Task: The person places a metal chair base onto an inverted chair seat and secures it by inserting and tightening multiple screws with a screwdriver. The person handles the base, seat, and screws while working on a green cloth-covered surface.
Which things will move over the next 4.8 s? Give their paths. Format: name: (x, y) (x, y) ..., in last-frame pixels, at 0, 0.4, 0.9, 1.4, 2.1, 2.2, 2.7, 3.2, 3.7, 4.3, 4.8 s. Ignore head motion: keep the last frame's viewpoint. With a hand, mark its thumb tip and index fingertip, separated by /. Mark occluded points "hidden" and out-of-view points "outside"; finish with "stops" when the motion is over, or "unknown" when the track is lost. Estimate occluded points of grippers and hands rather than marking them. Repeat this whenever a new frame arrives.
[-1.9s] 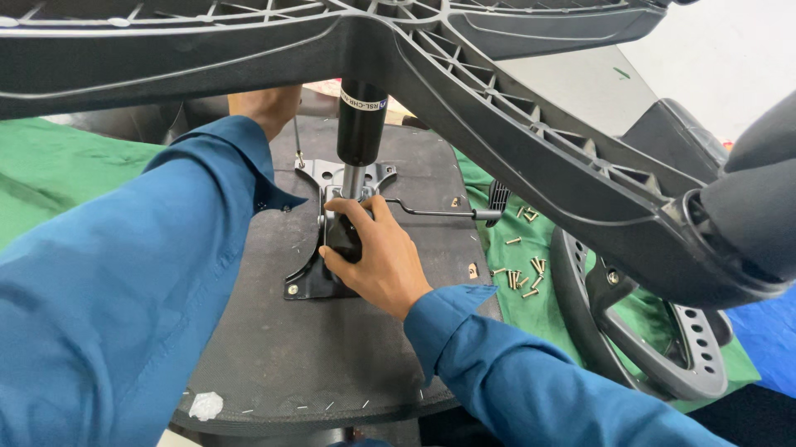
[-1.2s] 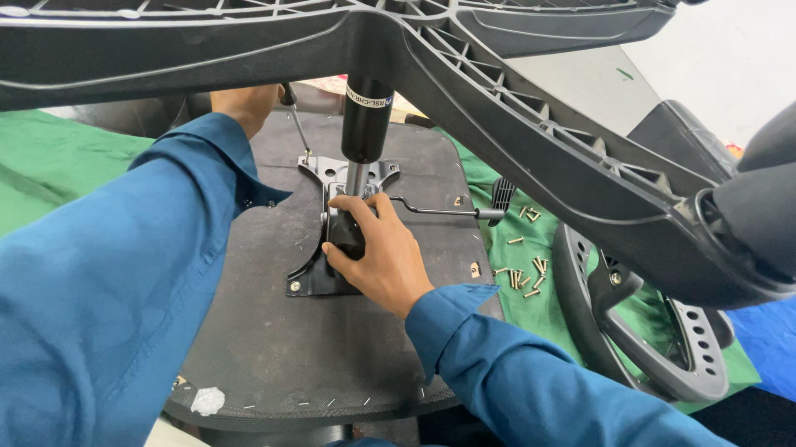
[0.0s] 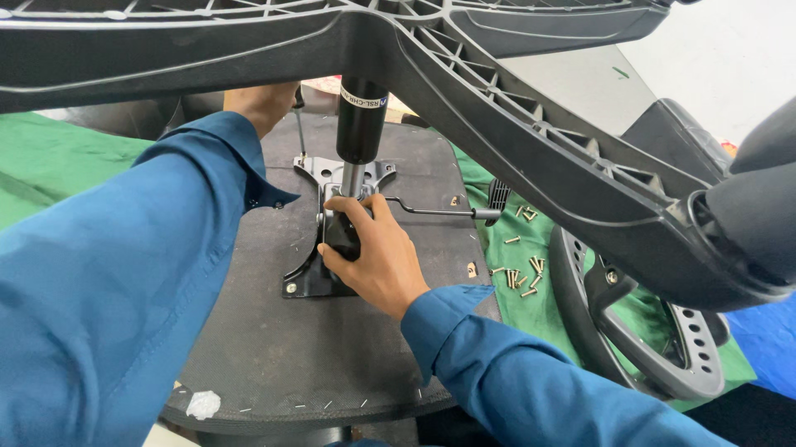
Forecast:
left hand: (291, 73)/(289, 77) (303, 71)/(301, 72) (304, 99)/(311, 70) (298, 70)/(297, 72) (288, 62)/(287, 80) (289, 64)/(283, 79) (291, 84)/(283, 88) (280, 73)/(273, 76) (292, 70)/(288, 87) (300, 84)/(294, 93) (291, 74)/(286, 81)

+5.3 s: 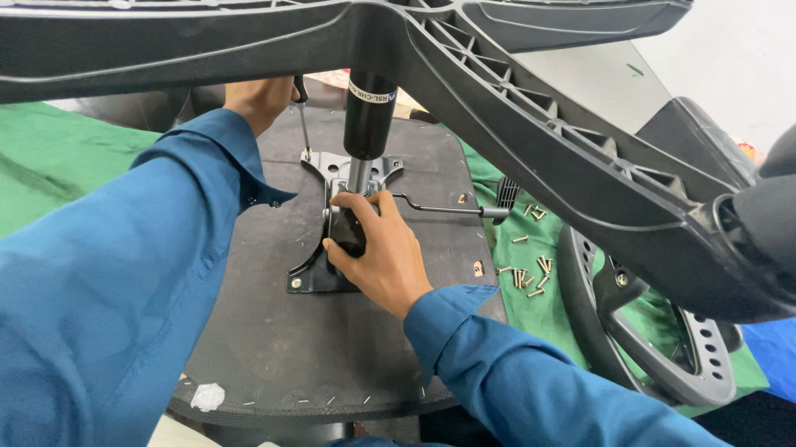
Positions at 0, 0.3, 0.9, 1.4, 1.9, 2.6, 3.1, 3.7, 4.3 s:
black-handled screwdriver: (301, 96) (299, 97) (311, 96) (293, 113) (263, 195) (345, 183) (369, 228) (345, 169) (335, 157)
left hand: (292, 75)/(287, 91) (291, 62)/(288, 67) (301, 63)/(304, 60) (283, 63)/(278, 68) (285, 131)/(272, 148) (360, 135)/(352, 166) (306, 165)/(298, 137) (315, 156)/(310, 153) (319, 153)/(312, 151)
right hand: (328, 247)/(334, 201) (329, 247)/(335, 201) (330, 245)/(336, 199) (329, 245)/(336, 200) (330, 244)/(338, 201) (322, 190)/(344, 166) (357, 168)/(377, 125) (324, 179)/(344, 146) (320, 165)/(333, 133)

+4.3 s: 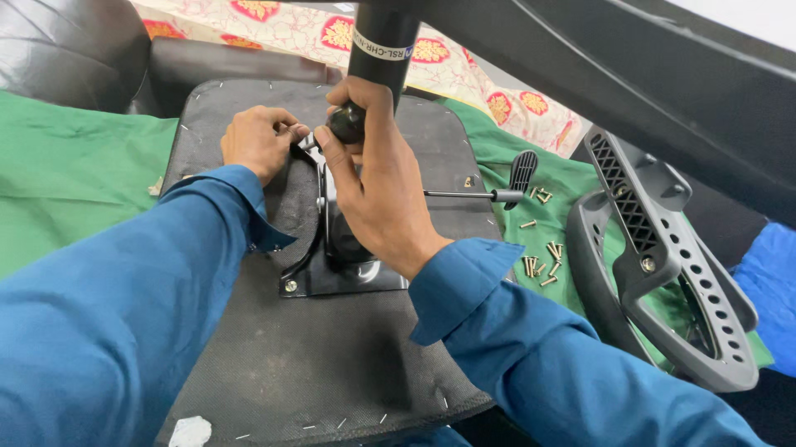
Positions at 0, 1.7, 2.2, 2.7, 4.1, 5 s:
black-handled screwdriver: (341, 127) hidden hidden hidden (333, 73) (329, 76)
left hand: (306, 129)/(296, 126) (319, 138)/(312, 130) (322, 135)/(316, 128) (326, 139)/(321, 134) stops

